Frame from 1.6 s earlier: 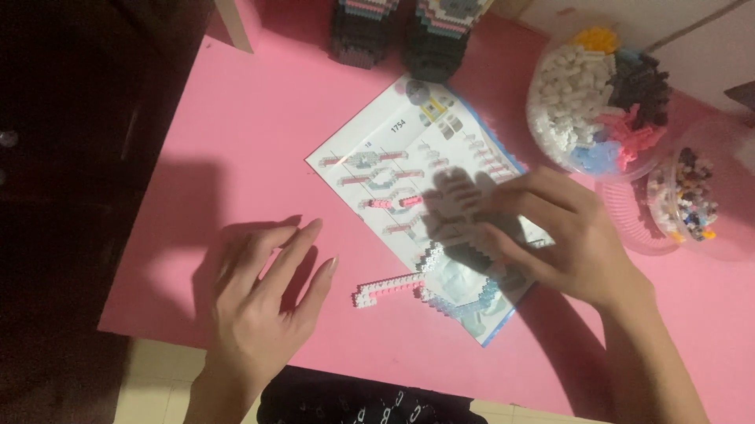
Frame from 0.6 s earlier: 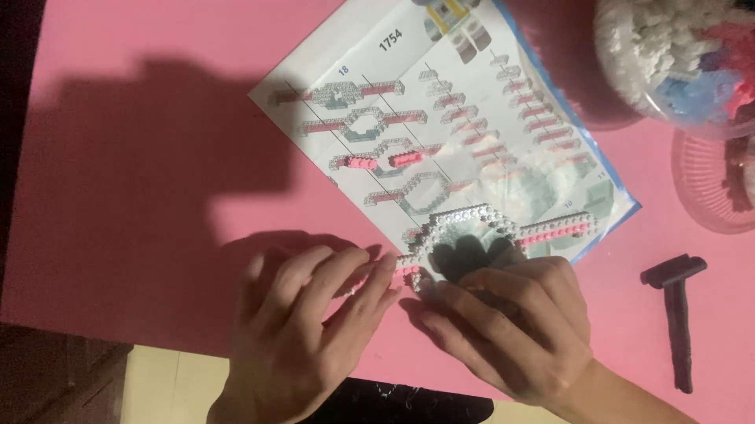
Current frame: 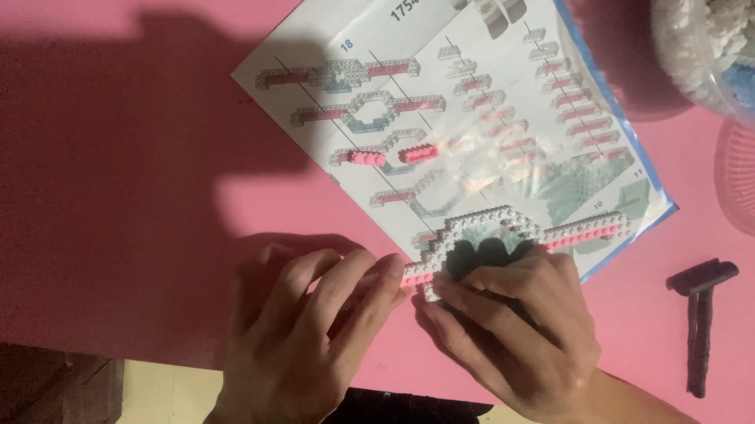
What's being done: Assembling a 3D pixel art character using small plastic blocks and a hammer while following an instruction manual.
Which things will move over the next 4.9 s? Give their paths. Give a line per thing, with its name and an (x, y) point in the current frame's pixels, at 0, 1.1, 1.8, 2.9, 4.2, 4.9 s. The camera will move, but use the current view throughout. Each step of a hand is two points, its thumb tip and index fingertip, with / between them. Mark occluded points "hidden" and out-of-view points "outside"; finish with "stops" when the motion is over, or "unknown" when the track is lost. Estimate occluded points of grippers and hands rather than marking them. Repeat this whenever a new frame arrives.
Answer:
white, pink and blue block ring with two arms: (484, 253) (484, 252) (484, 253) (486, 260) (467, 291) (473, 260)
small black hammer: (700, 318) (700, 318) (700, 318) hidden (512, 308) (584, 314)
left hand: (403, 270)/(399, 253) (401, 273)/(396, 255) (402, 271)/(395, 259) (411, 268)/(394, 267) (381, 277)/(385, 285) (377, 254)/(378, 240)

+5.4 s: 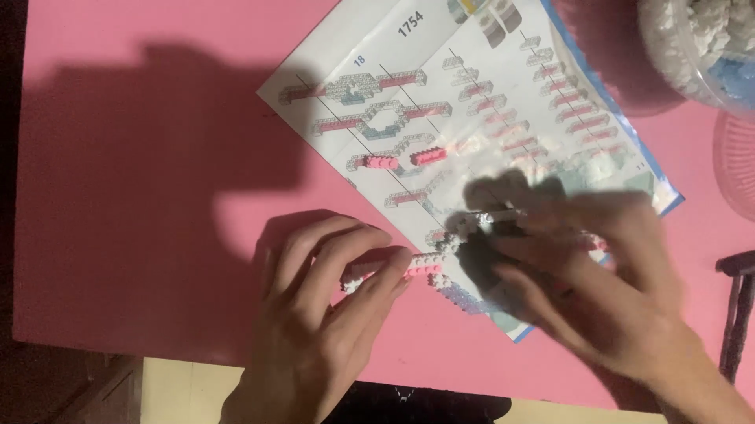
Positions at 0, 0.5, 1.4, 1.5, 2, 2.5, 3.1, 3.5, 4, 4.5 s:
left hand: (402, 254)/(403, 252) (399, 244)/(406, 247) (407, 250)/(410, 245) (403, 247)/(413, 241) (402, 241)/(409, 248) (427, 261)/(416, 238) (400, 240)/(419, 234) (405, 247)/(417, 235) (395, 253)/(416, 239) (401, 250)/(415, 236)
right hand: (502, 278)/(504, 246) (468, 240)/(450, 219) (468, 239)/(455, 234) (464, 238)/(454, 235) (466, 242)/(451, 232) (461, 238)/(449, 230) (470, 232)/(447, 224) (473, 236)/(452, 228) (466, 237)/(446, 234) (470, 238)/(442, 231)

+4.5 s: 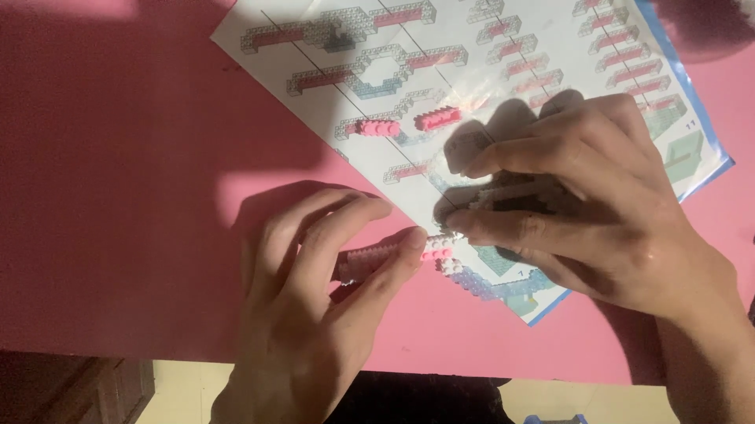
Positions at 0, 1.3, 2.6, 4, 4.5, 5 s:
white, pink and blue block ring with two arms: (498, 239) (518, 275) (524, 300) (552, 316) (568, 370) (550, 263)
small black hammer: outside outside (562, 328) outside stops
left hand: (401, 238)/(419, 225) (398, 245)/(406, 243) (402, 271)/(415, 282) (417, 323)/(412, 310) (414, 355)/(410, 324) (371, 270)/(379, 254)
right hand: (486, 225)/(452, 216) (729, 265)/(711, 236) (589, 386)/(574, 370) outside outside/(561, 335) (535, 253)/(518, 213)

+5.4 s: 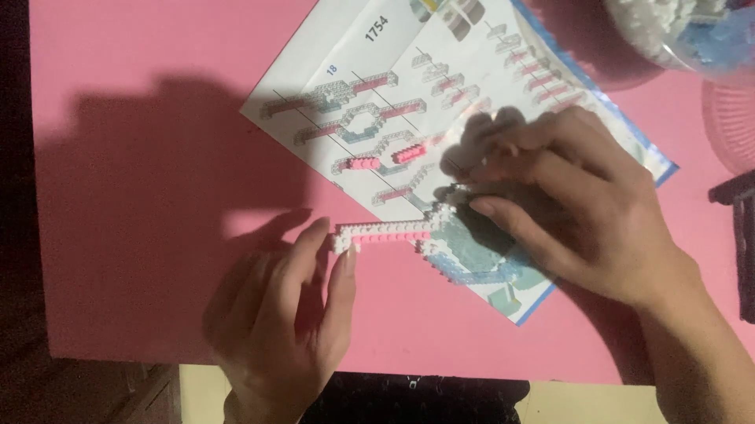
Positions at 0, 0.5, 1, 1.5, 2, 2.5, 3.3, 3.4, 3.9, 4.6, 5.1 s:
left hand: (342, 243)/(323, 229) (365, 247)/(349, 224) (424, 274)/(388, 217) (430, 231)/(413, 199) (407, 224)/(413, 193) (401, 240)/(414, 196) (405, 237)/(413, 196) (404, 238)/(414, 198) (401, 237)/(413, 192) stops
right hand: (481, 207)/(478, 172) (430, 258)/(424, 230) (432, 258)/(424, 230) (445, 266)/(429, 234) (446, 256)/(454, 234) (457, 251)/(455, 227) (442, 259)/(434, 227) (439, 259)/(434, 227) (430, 265)/(454, 259) (426, 263)/(436, 256) (428, 256)/(435, 246)

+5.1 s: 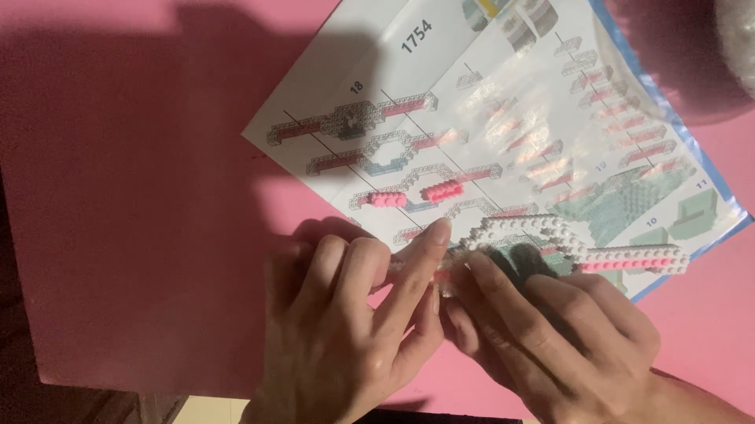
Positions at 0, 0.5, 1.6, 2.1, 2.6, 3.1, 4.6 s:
white, pink and blue block ring with two arms: (517, 264) (514, 257) (516, 255) (537, 298) (526, 385) outside (547, 348)
left hand: (423, 270)/(443, 221) (421, 274)/(444, 218) (416, 279)/(451, 215) (441, 300)/(431, 312) (424, 407)/(439, 401) outside (397, 366)/(388, 375)
right hand: (453, 297)/(463, 287) (452, 297)/(460, 274) (451, 299)/(453, 269) (606, 225)/(613, 189) (565, 348)/(546, 293) outside (578, 315)/(610, 284)

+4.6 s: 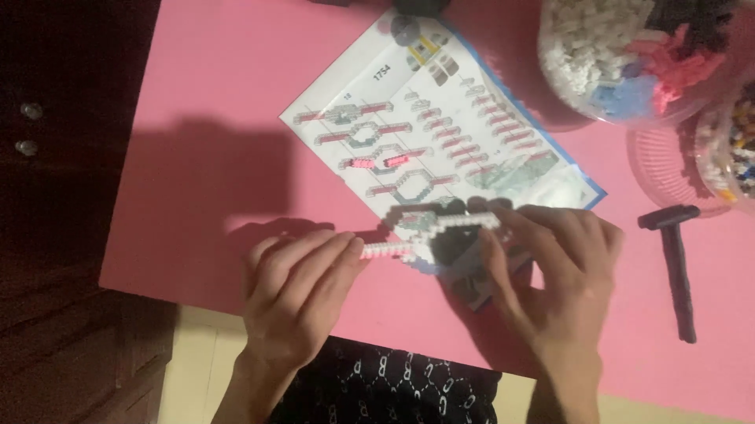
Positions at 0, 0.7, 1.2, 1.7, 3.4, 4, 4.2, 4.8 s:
white, pink and blue block ring with two arms: (458, 241) (451, 233) (454, 234) (445, 223) (443, 223) (438, 225) stops
left hand: (364, 250)/(357, 244) outside unknown
right hand: (483, 233)/(499, 210) (480, 216)/(469, 197) (458, 212)/(444, 192) (464, 213)/(450, 199) (453, 214)/(431, 202) stops

